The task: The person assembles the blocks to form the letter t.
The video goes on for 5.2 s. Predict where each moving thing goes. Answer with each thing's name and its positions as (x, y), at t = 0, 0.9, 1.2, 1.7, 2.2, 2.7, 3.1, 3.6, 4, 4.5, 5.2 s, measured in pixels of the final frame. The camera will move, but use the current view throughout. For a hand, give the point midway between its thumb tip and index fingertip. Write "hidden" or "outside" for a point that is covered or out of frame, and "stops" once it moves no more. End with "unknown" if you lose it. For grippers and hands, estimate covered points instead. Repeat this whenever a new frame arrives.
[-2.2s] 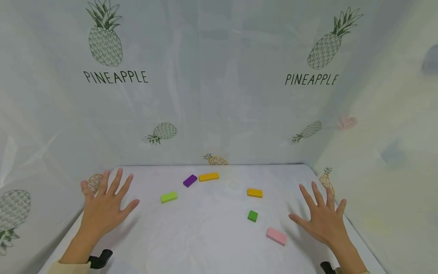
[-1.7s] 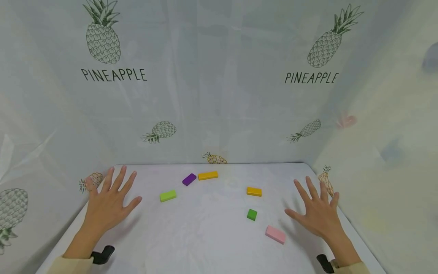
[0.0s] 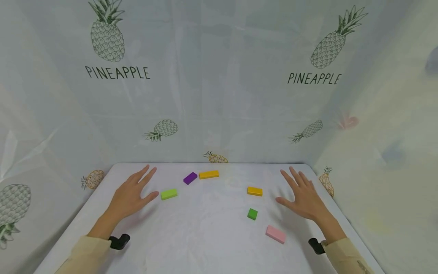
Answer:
left hand: (154, 184) (162, 187) (165, 188) (167, 190) (168, 191) (170, 194) stops
right hand: (282, 187) (273, 184) (271, 183) (266, 183) (263, 184) (260, 185) (259, 186) stops

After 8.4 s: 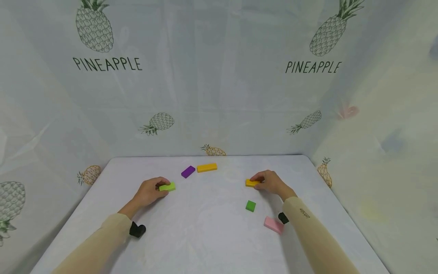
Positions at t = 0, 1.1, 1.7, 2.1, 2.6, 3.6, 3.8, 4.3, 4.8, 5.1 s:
lime green block: (167, 187) (182, 187) (194, 190) (200, 193) (206, 196) stops
left hand: (167, 190) (183, 191) (195, 194) (202, 197) (208, 199) stops

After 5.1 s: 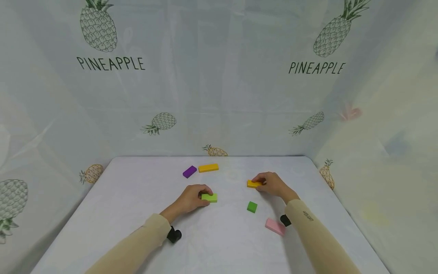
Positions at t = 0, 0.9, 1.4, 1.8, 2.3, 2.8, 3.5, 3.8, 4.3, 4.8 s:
short orange block: (255, 184) (252, 184) (249, 184) (243, 186) (237, 189) (233, 192) (227, 196) (225, 197) stops
right hand: (256, 188) (254, 187) (251, 187) (246, 189) (239, 194) (234, 196) (228, 199) (226, 201) stops

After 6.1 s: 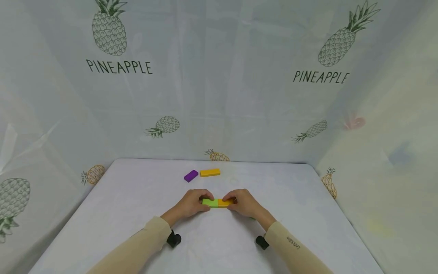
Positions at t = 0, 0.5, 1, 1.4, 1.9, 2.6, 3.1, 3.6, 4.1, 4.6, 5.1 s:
left hand: (212, 207) (213, 207) (213, 207) (213, 207) (213, 207) (213, 208) (209, 200) (200, 184) (194, 179) stops

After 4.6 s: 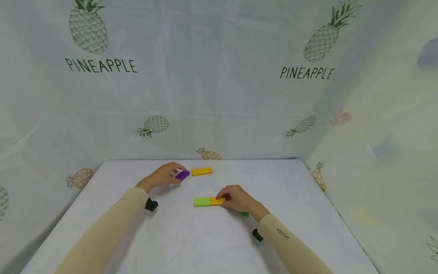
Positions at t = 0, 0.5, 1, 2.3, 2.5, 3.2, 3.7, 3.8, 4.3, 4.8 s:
purple block: (182, 175) (182, 175) (183, 175) (184, 178) (183, 180) (186, 183) (192, 185) (192, 186) (198, 187) (205, 188)
left hand: (182, 178) (183, 178) (185, 178) (184, 183) (183, 184) (187, 187) (193, 189) (194, 189) (200, 191) (206, 192)

